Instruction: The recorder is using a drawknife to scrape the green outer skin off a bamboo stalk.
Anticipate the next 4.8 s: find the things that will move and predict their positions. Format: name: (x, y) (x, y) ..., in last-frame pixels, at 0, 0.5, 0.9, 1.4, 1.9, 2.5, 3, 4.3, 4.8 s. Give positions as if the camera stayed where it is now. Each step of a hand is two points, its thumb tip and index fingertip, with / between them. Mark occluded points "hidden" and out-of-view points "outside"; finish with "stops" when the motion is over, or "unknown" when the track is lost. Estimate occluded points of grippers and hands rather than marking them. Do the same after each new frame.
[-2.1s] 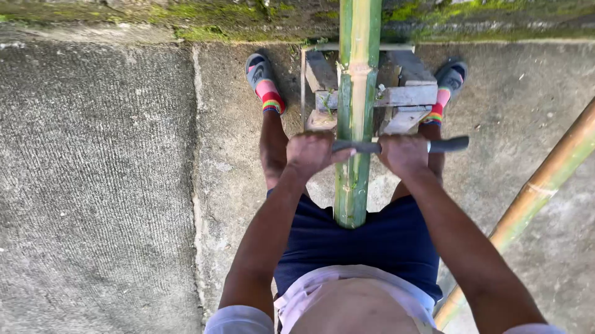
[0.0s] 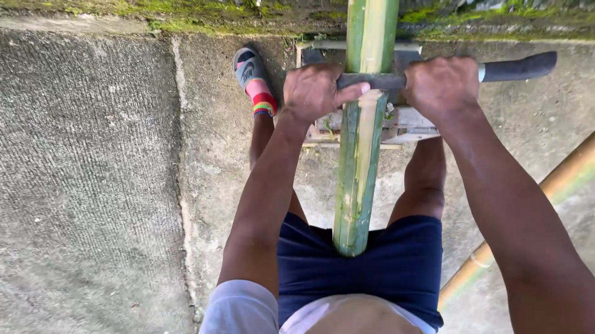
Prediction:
dark machete-style drawknife: (392, 82) (391, 73) (389, 66) (388, 115) (392, 54) (387, 51) hidden (381, 148) (380, 205)

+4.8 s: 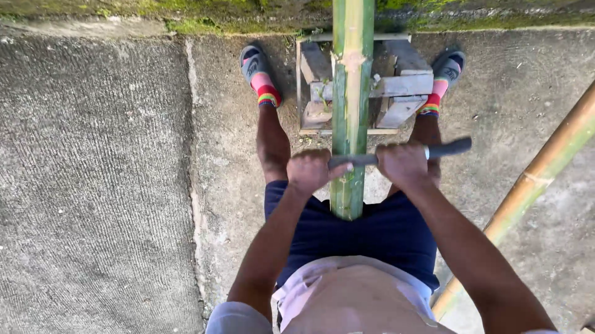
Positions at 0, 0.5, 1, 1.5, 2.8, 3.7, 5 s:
dark machete-style drawknife: (369, 160) (374, 111) (379, 19) hidden (376, 67) (371, 141) outside
left hand: (351, 167)/(324, 161) (355, 119)/(327, 109) (357, 24)/(327, 21) (357, 6)/outside (361, 73)/(329, 68) (358, 145)/(329, 139) outside
right hand: (382, 155)/(387, 160) (384, 115)/(390, 112) (382, 33)/(394, 27) (384, 12)/(392, 3) (382, 78)/(389, 75) (380, 141)/(386, 145) unknown

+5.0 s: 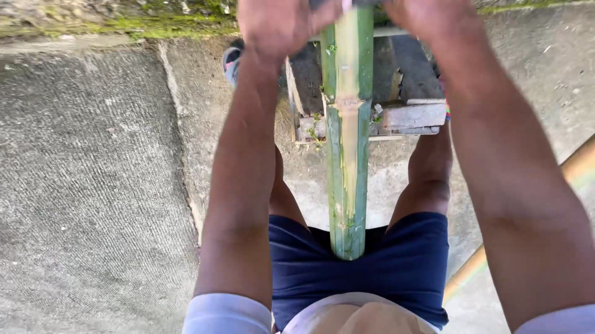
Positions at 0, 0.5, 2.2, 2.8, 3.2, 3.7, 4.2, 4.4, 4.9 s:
dark machete-style drawknife: (370, 3) (363, 201) hidden (365, 219) (364, 193) (363, 111) (352, 176) (349, 232) (348, 108)
left hand: (350, 25)/(311, 4) (342, 215)/(315, 201) unknown

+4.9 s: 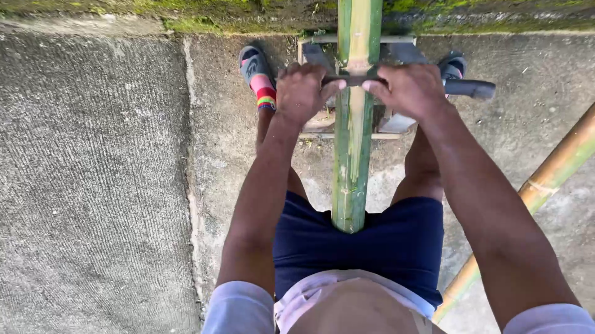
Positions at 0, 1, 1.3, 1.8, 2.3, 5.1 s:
dark machete-style drawknife: (366, 80) (364, 109) (361, 118) (365, 116) (362, 145) outside
left hand: (346, 88)/(324, 81) (344, 118)/(321, 107) (341, 126)/(317, 119) (348, 122)/(327, 110) (348, 149)/(326, 141) outside
right hand: (366, 89)/(386, 90) (359, 120)/(382, 119) (357, 128)/(378, 125) (364, 126)/(383, 123) (363, 153)/(383, 154) outside

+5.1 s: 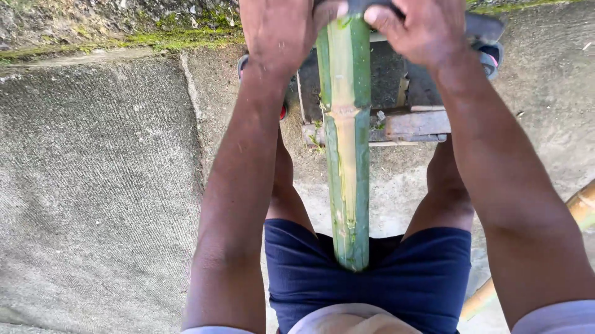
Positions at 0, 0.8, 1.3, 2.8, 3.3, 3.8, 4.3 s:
dark machete-style drawknife: (364, 5) (366, 55) (362, 83) (362, 77) (369, 127) (367, 102) (363, 154)
left hand: outside/(311, 2) (349, 63)/(316, 59) (345, 87)/(314, 93) (346, 80)/(314, 80) (358, 124)/(326, 117) (351, 108)/(323, 98) (349, 161)/(324, 155)
right hand: (376, 21)/(392, 12) (372, 71)/(407, 73) (373, 94)/(402, 96) (367, 88)/(402, 91) (380, 128)/(398, 122) (370, 111)/(402, 112) (367, 160)/(394, 161)

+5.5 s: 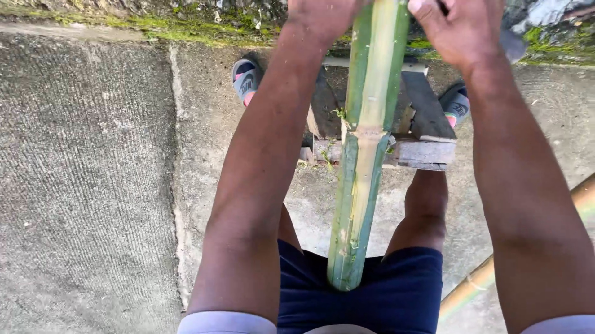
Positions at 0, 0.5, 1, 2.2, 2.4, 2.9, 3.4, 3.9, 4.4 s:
dark machete-style drawknife: hidden (384, 97) (364, 181) (359, 205) (352, 267) (372, 147) (362, 201) (356, 221) (361, 201)

